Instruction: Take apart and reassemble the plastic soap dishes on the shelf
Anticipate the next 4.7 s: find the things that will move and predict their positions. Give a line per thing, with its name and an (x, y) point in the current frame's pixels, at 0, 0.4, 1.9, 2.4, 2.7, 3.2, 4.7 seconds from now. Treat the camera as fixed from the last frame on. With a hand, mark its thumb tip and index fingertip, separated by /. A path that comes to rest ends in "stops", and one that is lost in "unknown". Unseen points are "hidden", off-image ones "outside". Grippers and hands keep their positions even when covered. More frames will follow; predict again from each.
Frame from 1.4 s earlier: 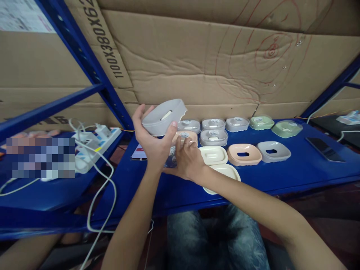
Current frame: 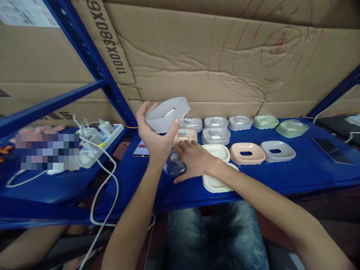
grey slotted soap dish body: (167, 115) (166, 115) (164, 114) (162, 113) (160, 113) (161, 114) (208, 131)
clear soap dish lid: (174, 163) (177, 161) (171, 156) (172, 153) (170, 155) (169, 155) (178, 153)
left hand: (180, 119)/(151, 102) (180, 119)/(152, 102) (175, 120)/(148, 104) (173, 119)/(146, 103) (170, 117)/(144, 103) (172, 118)/(145, 104) (205, 140)/(194, 122)
right hand: (174, 183)/(177, 151) (178, 175)/(177, 149) (164, 166)/(172, 146) (162, 164)/(176, 141) (159, 167)/(175, 145) (159, 167)/(175, 146) (217, 127)/(215, 125)

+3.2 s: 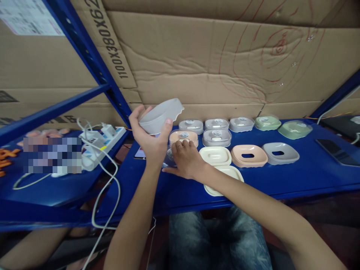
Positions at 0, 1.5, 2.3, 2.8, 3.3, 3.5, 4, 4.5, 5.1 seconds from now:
grey slotted soap dish body: (161, 117) (208, 134) (210, 132) (209, 132) (224, 116) (231, 114) (226, 117) (227, 117) (228, 116)
cream soap dish tray: hidden hidden hidden hidden (207, 134) (192, 152) (176, 191) (185, 185) (184, 185)
clear soap dish lid: (170, 158) (182, 155) stops
left hand: (172, 121)/(145, 107) (205, 143)/(195, 125) (206, 141)/(197, 126) (207, 141)/(196, 127) (205, 140)/(196, 124) (193, 165)/(186, 144) (170, 206)/(173, 188) (194, 205)/(201, 183) (193, 189)/(200, 172)
right hand: (160, 170)/(176, 148) (217, 130)/(215, 127) (217, 131)/(221, 129) (220, 129)/(221, 128) (244, 113)/(235, 121) (253, 109)/(242, 116) (243, 113)/(239, 121) (243, 113)/(239, 122) (246, 111)/(241, 120)

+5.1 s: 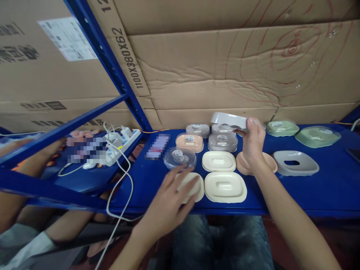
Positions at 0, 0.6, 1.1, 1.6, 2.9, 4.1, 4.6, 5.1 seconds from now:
grey slotted soap dish body: (231, 121) (231, 122) (232, 121) (255, 131) (250, 141) (256, 145) stops
left hand: (192, 192)/(200, 176) (187, 165)/(188, 157) (217, 207)/(224, 191) (212, 200)/(218, 190) (213, 198)/(214, 192) stops
right hand: (249, 117)/(245, 126) (250, 117)/(245, 125) (250, 117)/(245, 125) (270, 125)/(269, 125) (248, 159)/(244, 144) (257, 160)/(248, 147) (298, 159)/(287, 155) (295, 159)/(282, 156)

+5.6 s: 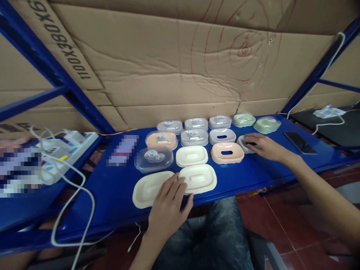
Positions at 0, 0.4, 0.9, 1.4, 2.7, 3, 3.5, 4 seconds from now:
grey slotted soap dish body: (195, 139) (195, 139) (195, 139) (195, 139) (203, 126) (204, 123) (199, 124) (187, 133)
clear soap dish lid: (195, 135) (195, 135) (195, 135) (195, 135) (205, 121) (205, 117) (201, 119) (200, 119)
grey slotted soap dish body: (251, 143) (254, 147) (263, 146) stops
left hand: (188, 192)/(189, 186) (188, 192)/(189, 187) (188, 192)/(189, 187) (189, 192)/(191, 186) (208, 186)/(204, 169) (206, 185)/(206, 169) (192, 147)/(182, 121) (190, 142)/(177, 113)
right hand: (247, 145)/(241, 144) (240, 144)/(236, 135) (227, 152)/(223, 141) (210, 141)/(207, 128) (208, 130)/(208, 118) (212, 125)/(212, 116) (209, 125)/(206, 117) (214, 122)/(207, 116)

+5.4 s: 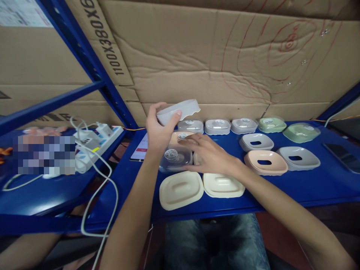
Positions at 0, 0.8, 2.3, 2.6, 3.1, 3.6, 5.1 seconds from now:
grey slotted soap dish body: (178, 113) (222, 127) (258, 105) (258, 105) (256, 106) (255, 107) (253, 108)
left hand: (180, 111)/(167, 105) (223, 146)/(208, 114) (219, 153)/(216, 139) (217, 148)/(217, 136) (224, 152)/(222, 139) (223, 160)/(223, 145) (216, 197)/(212, 168)
right hand: (183, 166)/(178, 146) (239, 126)/(231, 125) (266, 106)/(263, 110) (265, 106)/(262, 111) (262, 107)/(260, 111) (260, 108)/(259, 112) (258, 110)/(258, 112)

